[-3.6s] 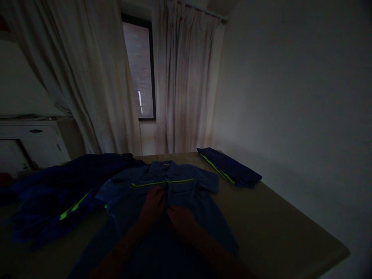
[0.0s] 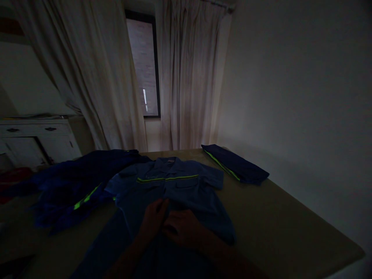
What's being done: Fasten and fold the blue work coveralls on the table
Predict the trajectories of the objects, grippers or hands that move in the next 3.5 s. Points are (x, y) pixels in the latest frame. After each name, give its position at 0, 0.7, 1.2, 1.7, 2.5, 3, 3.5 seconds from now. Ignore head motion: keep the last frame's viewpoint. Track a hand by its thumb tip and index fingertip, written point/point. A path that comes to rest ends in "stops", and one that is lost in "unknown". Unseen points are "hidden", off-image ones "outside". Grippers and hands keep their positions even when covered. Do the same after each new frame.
left hand: (168, 200)/(164, 212) (166, 198)/(163, 211) (165, 197)/(162, 209) (181, 220)/(183, 217) unknown
right hand: (164, 234)/(162, 229) (164, 228)/(164, 225) (165, 225)/(166, 223) (174, 207)/(176, 200) (213, 182)/(216, 178) (212, 180)/(213, 176) (191, 206)/(190, 190)

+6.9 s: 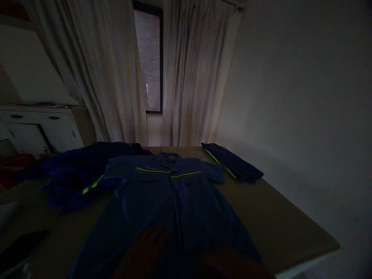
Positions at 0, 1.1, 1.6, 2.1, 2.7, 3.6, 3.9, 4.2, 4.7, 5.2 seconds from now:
left hand: (156, 253)/(168, 235) (173, 207)/(175, 192) (174, 207)/(175, 193) (170, 224)/(170, 221) (172, 234)/(174, 230) (173, 228)/(173, 225) (174, 229)/(175, 226) (176, 228)/(178, 228) (174, 231)/(177, 231) (172, 226)/(176, 225)

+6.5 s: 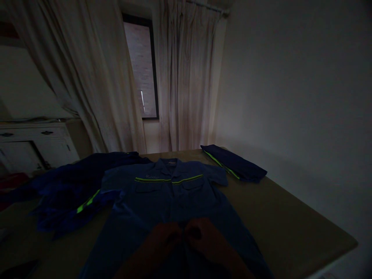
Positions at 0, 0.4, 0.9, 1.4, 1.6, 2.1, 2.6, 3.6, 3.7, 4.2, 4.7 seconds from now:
left hand: (179, 238)/(182, 242) (178, 239)/(185, 237) (176, 241)/(181, 241) (175, 245)/(182, 243) (175, 242)/(181, 243) (181, 240)/(182, 244) (184, 243)/(185, 243) (172, 238)/(181, 240) (172, 238)/(180, 241) (177, 236)/(182, 240) (180, 237)/(182, 242)

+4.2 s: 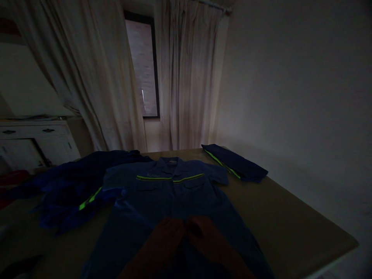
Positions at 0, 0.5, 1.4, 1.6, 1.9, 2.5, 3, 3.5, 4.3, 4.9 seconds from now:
left hand: (179, 234)/(183, 239) (181, 235)/(184, 240) (186, 247)/(188, 248) (186, 247)/(189, 248) (183, 233)/(185, 235) (185, 239)/(186, 240) (179, 236)/(186, 241) (178, 240)/(185, 242) (177, 235)/(186, 233) (174, 237)/(185, 230)

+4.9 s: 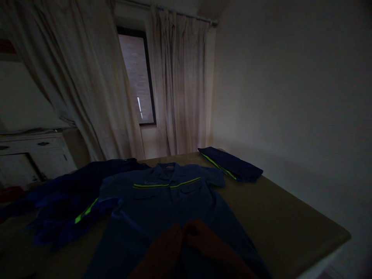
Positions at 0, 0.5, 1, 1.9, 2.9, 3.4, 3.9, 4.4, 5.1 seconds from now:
left hand: (172, 244)/(183, 235) (175, 249)/(185, 243) (174, 255)/(184, 248) (165, 250)/(171, 227) (172, 221)/(175, 221) (173, 216)/(176, 218) (171, 217)/(175, 217) stops
right hand: (184, 239)/(183, 238) (185, 241)/(186, 244) (185, 246)/(183, 244) (176, 226)/(179, 220) (183, 215)/(185, 214) (180, 213)/(179, 211) (178, 215)/(177, 213) stops

